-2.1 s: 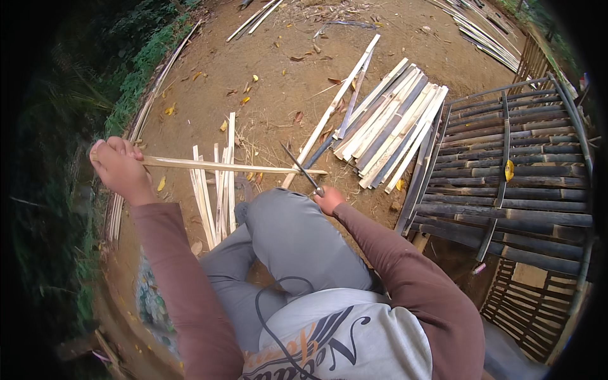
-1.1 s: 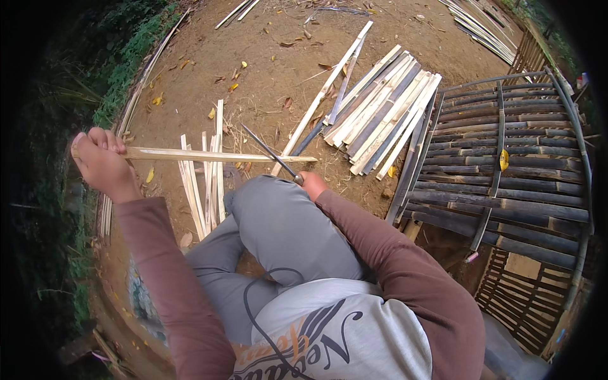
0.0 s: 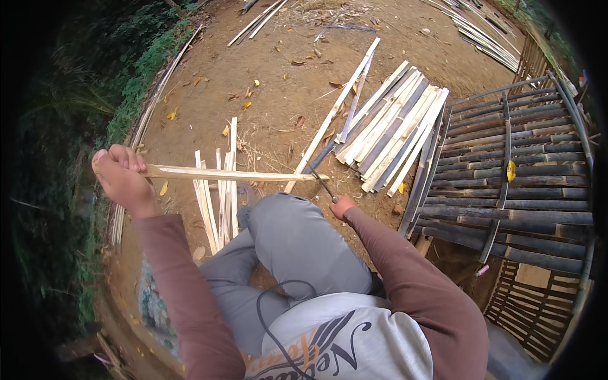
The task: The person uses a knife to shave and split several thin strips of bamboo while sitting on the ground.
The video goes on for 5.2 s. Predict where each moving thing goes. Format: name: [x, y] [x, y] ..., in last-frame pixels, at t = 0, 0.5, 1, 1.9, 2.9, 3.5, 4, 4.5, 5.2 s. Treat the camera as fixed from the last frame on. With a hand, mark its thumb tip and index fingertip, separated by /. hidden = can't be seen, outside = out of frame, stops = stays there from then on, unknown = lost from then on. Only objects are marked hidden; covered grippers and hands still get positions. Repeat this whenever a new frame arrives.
pale bamboo strip: [219, 175] [213, 184] [214, 185] [217, 187] [221, 191] [219, 194] stops
large dark-bladed knife: [321, 182] [285, 185] [295, 182] [296, 188] [298, 185] [301, 188] [290, 188] [295, 188] [307, 188]
left hand: [103, 153]/[112, 159] [99, 168]/[108, 175] [100, 169]/[108, 176] [97, 170]/[108, 180] [100, 183]/[110, 191] [97, 187]/[109, 196] [97, 189]/[110, 202] stops
right hand: [323, 204]/[329, 205] [302, 206]/[307, 205] [308, 207]/[313, 205] [304, 206]/[309, 204] [310, 206]/[314, 203] [311, 211]/[315, 208] [308, 211]/[311, 210] [310, 208]/[313, 206] [313, 208]/[317, 205]

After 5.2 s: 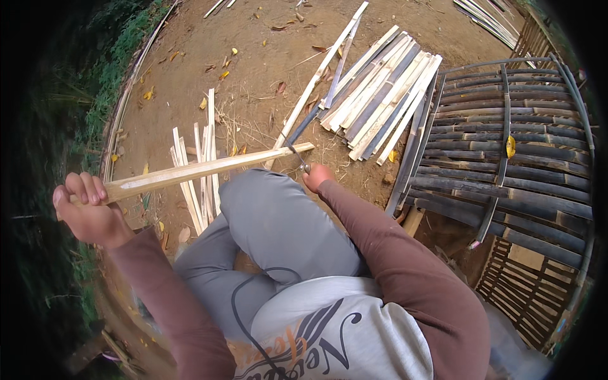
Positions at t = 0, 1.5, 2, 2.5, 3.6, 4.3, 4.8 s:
large dark-bladed knife: [295, 154] [280, 151] [266, 139] [282, 151] [289, 148] [296, 152] [272, 153]
right hand: [302, 175]/[306, 172] [301, 175]/[306, 174] [284, 167]/[287, 165] [296, 171]/[301, 170] [300, 167]/[305, 164] [305, 172]/[309, 170] [293, 174]/[296, 170]

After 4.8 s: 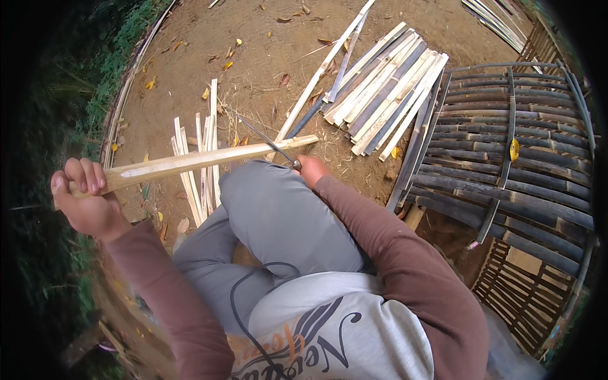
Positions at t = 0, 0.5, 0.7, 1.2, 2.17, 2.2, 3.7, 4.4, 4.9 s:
large dark-bladed knife: [274, 146] [294, 138] [297, 131] [300, 145] [329, 149] [329, 149] [305, 143] [296, 144] [287, 141]
right hand: [294, 167]/[298, 164] [307, 165]/[312, 163] [311, 162]/[315, 159] [315, 168]/[319, 166] [328, 171]/[332, 170] [329, 169]/[333, 169] [313, 170]/[317, 169] [309, 172]/[313, 170] [301, 168]/[306, 167]

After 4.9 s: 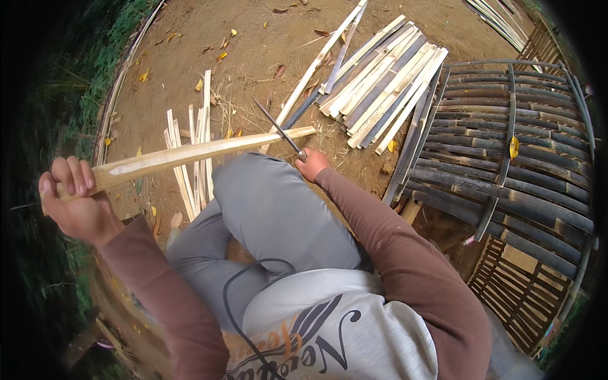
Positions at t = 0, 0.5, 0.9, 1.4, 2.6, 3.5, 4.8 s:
pale bamboo strip: [184, 155] [185, 156] [187, 153] [186, 154] [184, 166] [228, 114] [291, 100]
large dark-bladed knife: [282, 133] [290, 137] [291, 137] [287, 136] [298, 127] [305, 24] [299, 99]
left hand: [49, 177]/[60, 187] [53, 181]/[62, 193] [51, 178]/[63, 191] [51, 179]/[62, 192] [55, 206]/[63, 201] [146, 310]/[145, 286] [262, 222]/[251, 218]
right hand: [297, 161]/[301, 160] [303, 160]/[306, 159] [302, 163]/[306, 161] [301, 167]/[305, 165] [300, 151]/[303, 155] [268, 51]/[284, 53] [322, 137]/[334, 126]

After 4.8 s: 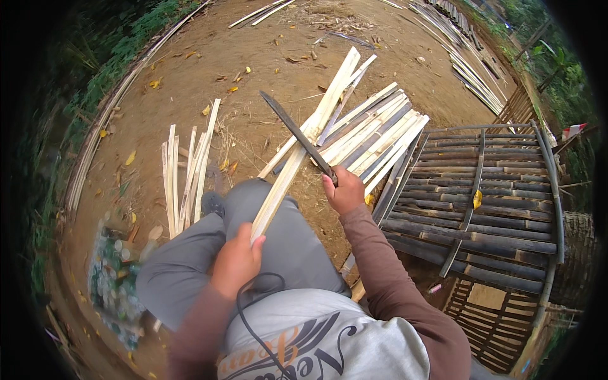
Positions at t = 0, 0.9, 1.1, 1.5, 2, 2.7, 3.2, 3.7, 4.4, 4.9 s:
pale bamboo strip: [306, 142] [295, 148] [302, 138] [301, 143] [294, 144] [302, 140] [307, 131] [304, 134] [302, 178] [296, 209]
large dark-bladed knife: [306, 144] [296, 156] [360, 90] [343, 145] [352, 103] [317, 159] [397, 66] [369, 80] [375, 160] [319, 185]
left hand: [262, 239]/[252, 234] [260, 239]/[250, 238] [263, 236]/[254, 235] [263, 238]/[256, 236] [266, 239]/[255, 234] [268, 239]/[257, 235] [269, 236]/[259, 234] [274, 240]/[262, 239] [247, 276]/[244, 289] [241, 280]/[222, 282]
right hand: [319, 179]/[330, 172] [318, 181]/[325, 180] [356, 102]/[359, 104] [329, 181]/[338, 186] [348, 112]/[352, 115] [334, 188]/[340, 188] [383, 97]/[384, 107] [378, 108]/[382, 108] [357, 195]/[362, 206] [345, 215]/[350, 212]

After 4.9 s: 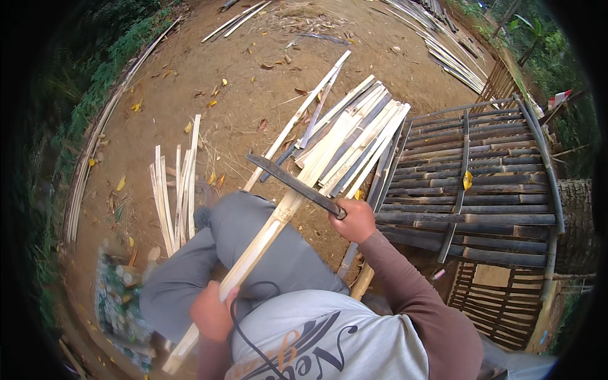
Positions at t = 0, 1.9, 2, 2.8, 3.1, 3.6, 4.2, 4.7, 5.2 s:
large dark-bladed knife: [302, 188] [357, 158] [359, 157] [356, 151] [315, 173] [292, 190] [305, 171] [301, 174] [297, 182]
left hand: [237, 290]/[220, 295] [246, 283]/[227, 291] [246, 283]/[227, 291] [244, 282]/[227, 290] [245, 280]/[227, 289] [245, 281]/[227, 290] [244, 280]/[227, 289] [248, 279]/[231, 287] [249, 278]/[231, 287]
right hand: [331, 214]/[336, 210] [387, 188]/[392, 185] [389, 187]/[395, 183] [372, 197]/[375, 196] [335, 198]/[330, 196] [321, 210]/[318, 210] [323, 195]/[326, 206] [324, 195]/[325, 206] [326, 201]/[324, 210]

